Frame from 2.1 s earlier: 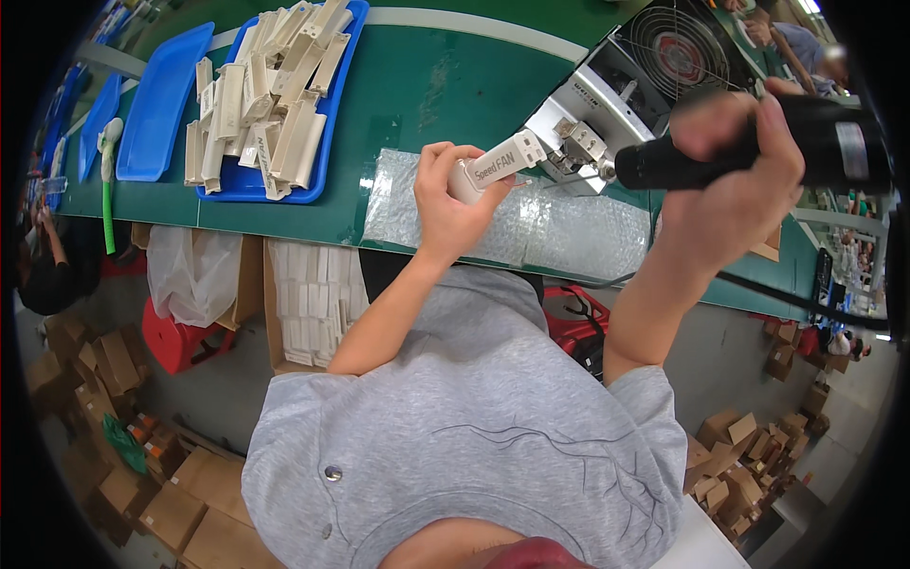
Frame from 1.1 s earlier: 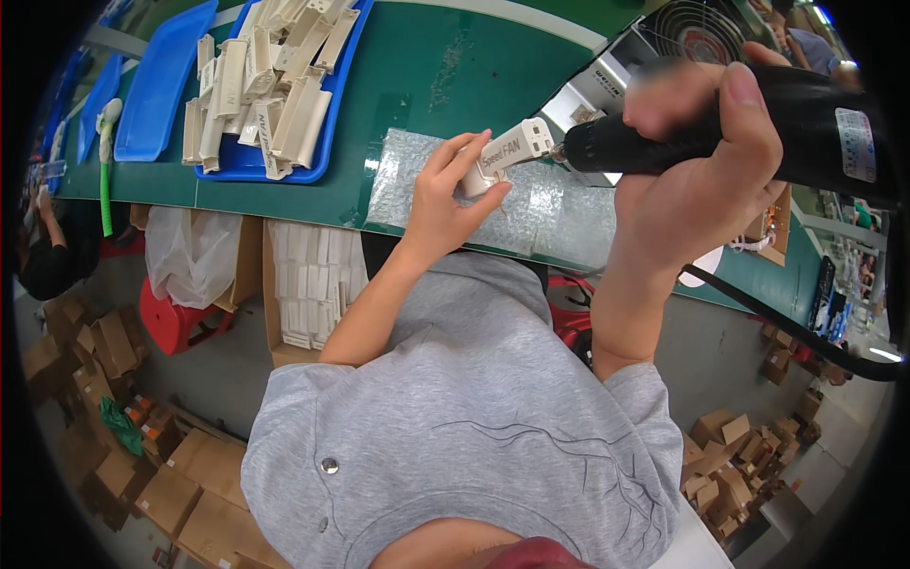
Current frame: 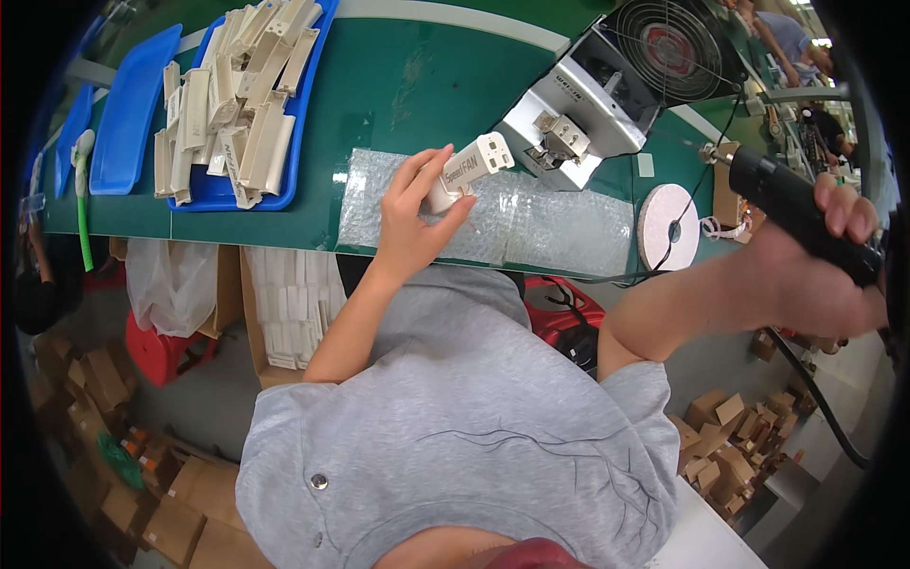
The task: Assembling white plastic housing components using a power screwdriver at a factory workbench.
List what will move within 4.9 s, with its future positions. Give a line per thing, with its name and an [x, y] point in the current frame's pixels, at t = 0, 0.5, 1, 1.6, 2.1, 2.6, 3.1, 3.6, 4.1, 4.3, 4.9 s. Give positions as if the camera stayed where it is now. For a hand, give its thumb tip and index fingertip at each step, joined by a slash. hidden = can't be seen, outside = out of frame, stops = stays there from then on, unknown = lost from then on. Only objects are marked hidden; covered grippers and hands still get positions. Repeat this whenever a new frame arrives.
black power screwdriver: [803, 211] [734, 112] [696, 112] [686, 109] [753, 120] [728, 156] [688, 117] [723, 172] [777, 187] [734, 85] [681, 106]
right hand: [890, 247]/[868, 208] [741, 68]/[742, 49] [697, 23]/[698, 14] [673, 66]/[673, 32] [782, 77]/[762, 62] [760, 109]/[745, 60] [659, 20]/[680, 10] [808, 124]/[786, 97] [861, 188]/[842, 170] [748, 21]/[748, 19] [677, 8]/[687, 1]

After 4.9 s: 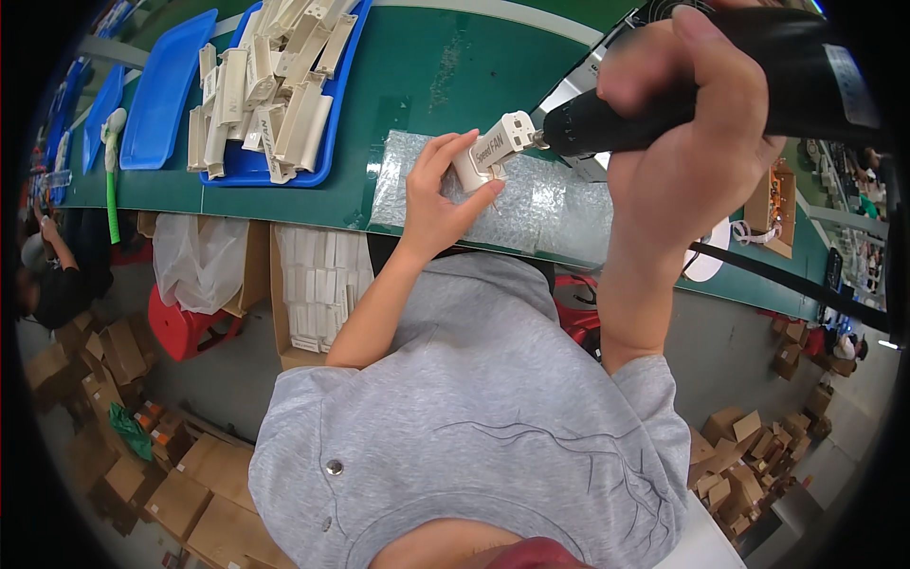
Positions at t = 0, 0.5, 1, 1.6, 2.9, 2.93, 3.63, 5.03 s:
black power screwdriver: [711, 88] [708, 96] [706, 102] [705, 103] [768, 139] [765, 129] [734, 61] [707, 57]
right hand: outside [644, 3]/outside [655, 4]/outside [652, 4]/outside [743, 65]/[744, 31] [744, 60]/[745, 23] outside [698, 43]/[728, 7]

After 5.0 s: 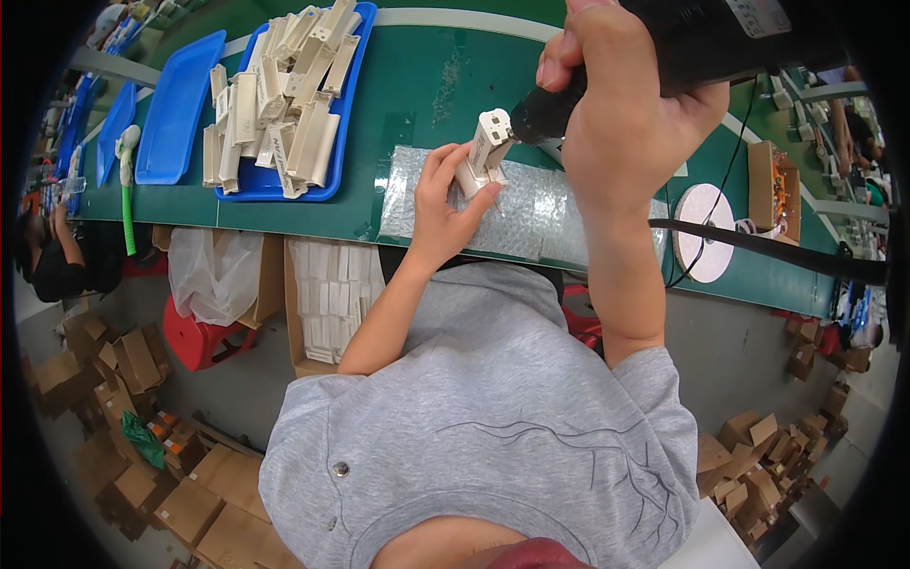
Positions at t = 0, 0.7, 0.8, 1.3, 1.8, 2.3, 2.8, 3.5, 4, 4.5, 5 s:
black power screwdriver: [661, 50] [646, 48] [648, 46] [655, 36] [648, 51] [781, 121] [777, 142] [765, 109] stops
white fan housing with handle: [485, 154] [483, 152] [483, 152] [483, 150] [481, 150] [464, 139] [452, 131] outside outside stops
white plastic fan handle: hidden hidden hidden hidden hidden hidden hidden hidden [252, 114] [231, 149] [241, 128]
round white fan head: hidden hidden hidden hidden hidden hidden hidden outside outside outside [378, 80]
left hand: [495, 187]/[475, 146] [495, 187]/[474, 147] [494, 187]/[473, 147] [495, 187]/[473, 145] [489, 185]/[471, 143] [473, 169]/[460, 131] [460, 150]/[456, 127] [277, 101]/[234, 77] [264, 115]/[250, 90] [229, 172]/[211, 150] [215, 160]/[212, 111]
right hand: [646, 38]/outside outside outside outside [529, 20]/outside [757, 69]/[775, 43] [653, 134]/[712, 131] outside outside outside [345, 107]/[358, 37]

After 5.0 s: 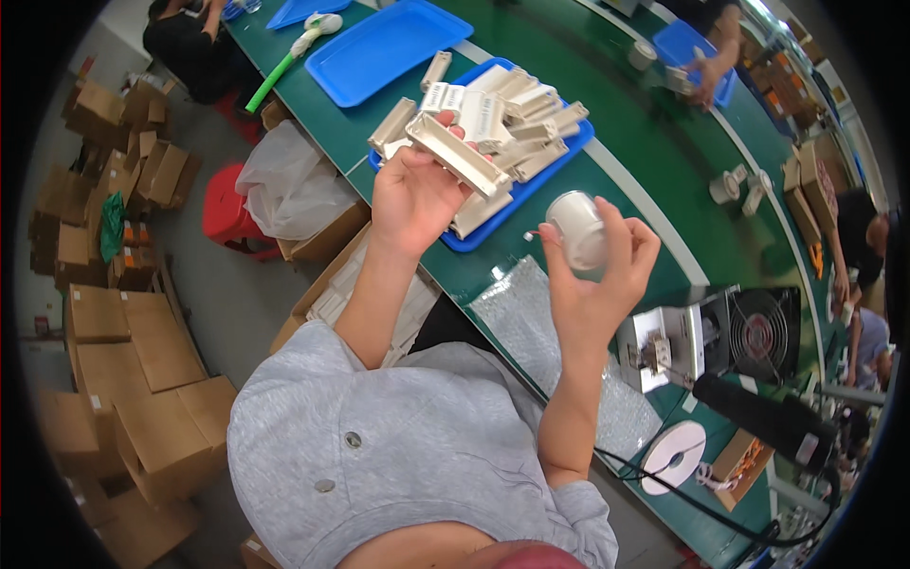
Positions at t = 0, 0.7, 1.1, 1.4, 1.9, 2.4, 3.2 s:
white plastic fan handle: [458, 155] [507, 199] [528, 219] [558, 256] [605, 318] [603, 320] [613, 328]
round white fan head: [579, 230] [589, 269] [587, 275] [569, 298] [568, 319] [570, 312] [571, 312]
left hand: [421, 157]/[446, 116] [470, 192]/[502, 151] [512, 230]/[533, 173] [568, 280]/[577, 244] [585, 338]/[605, 308] [568, 334]/[582, 276] [574, 339]/[590, 281]
right hand: [546, 228]/[597, 198] [568, 260]/[616, 242] [561, 272]/[605, 255] [545, 298]/[584, 296] [598, 335]/[637, 302] [598, 302]/[602, 306] [617, 310]/[606, 317]

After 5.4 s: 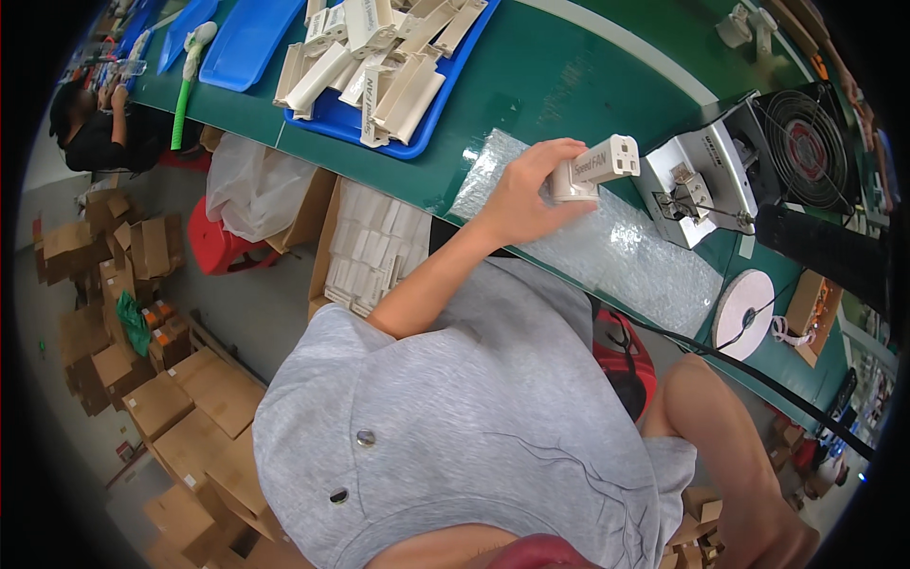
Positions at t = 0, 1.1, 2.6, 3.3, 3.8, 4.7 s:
black power screwdriver: [828, 249] [828, 249] [871, 298] [849, 224] [819, 252] [812, 257]
white plastic fan handle: [603, 161] [589, 168] [600, 188] [607, 186] stops
round white fan head: [572, 182] [564, 185] [574, 202] stops
left hand: [590, 209]/[583, 156] [571, 206]/[575, 160] [588, 228]/[584, 178] [590, 229]/[585, 175] stops

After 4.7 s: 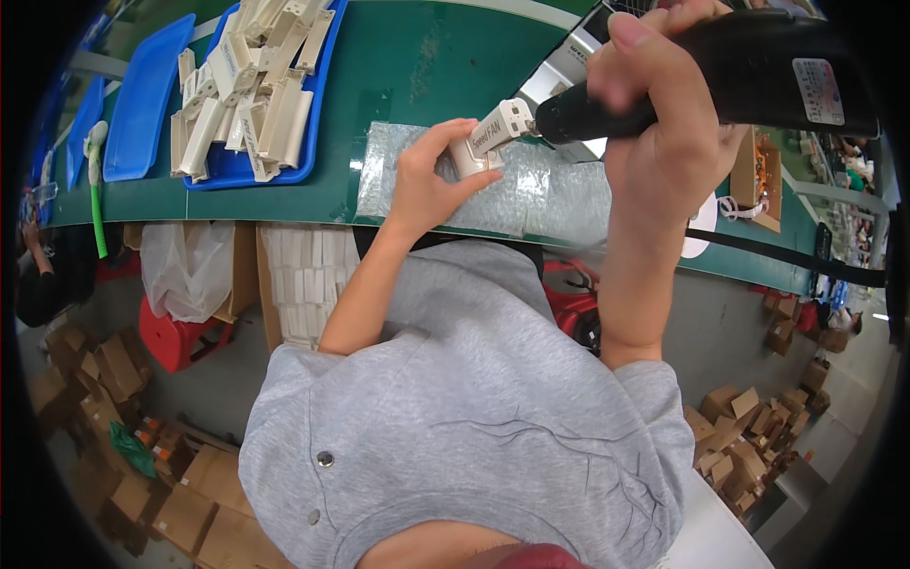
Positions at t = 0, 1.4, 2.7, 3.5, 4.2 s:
black power screwdriver: [704, 85] [669, 74] [655, 65] [621, 42] [610, 41]
white plastic fan handle: [499, 128] [489, 127] [486, 121] [481, 112] [478, 113]
right hand: [617, 7]/[672, 4] outside outside outside outside

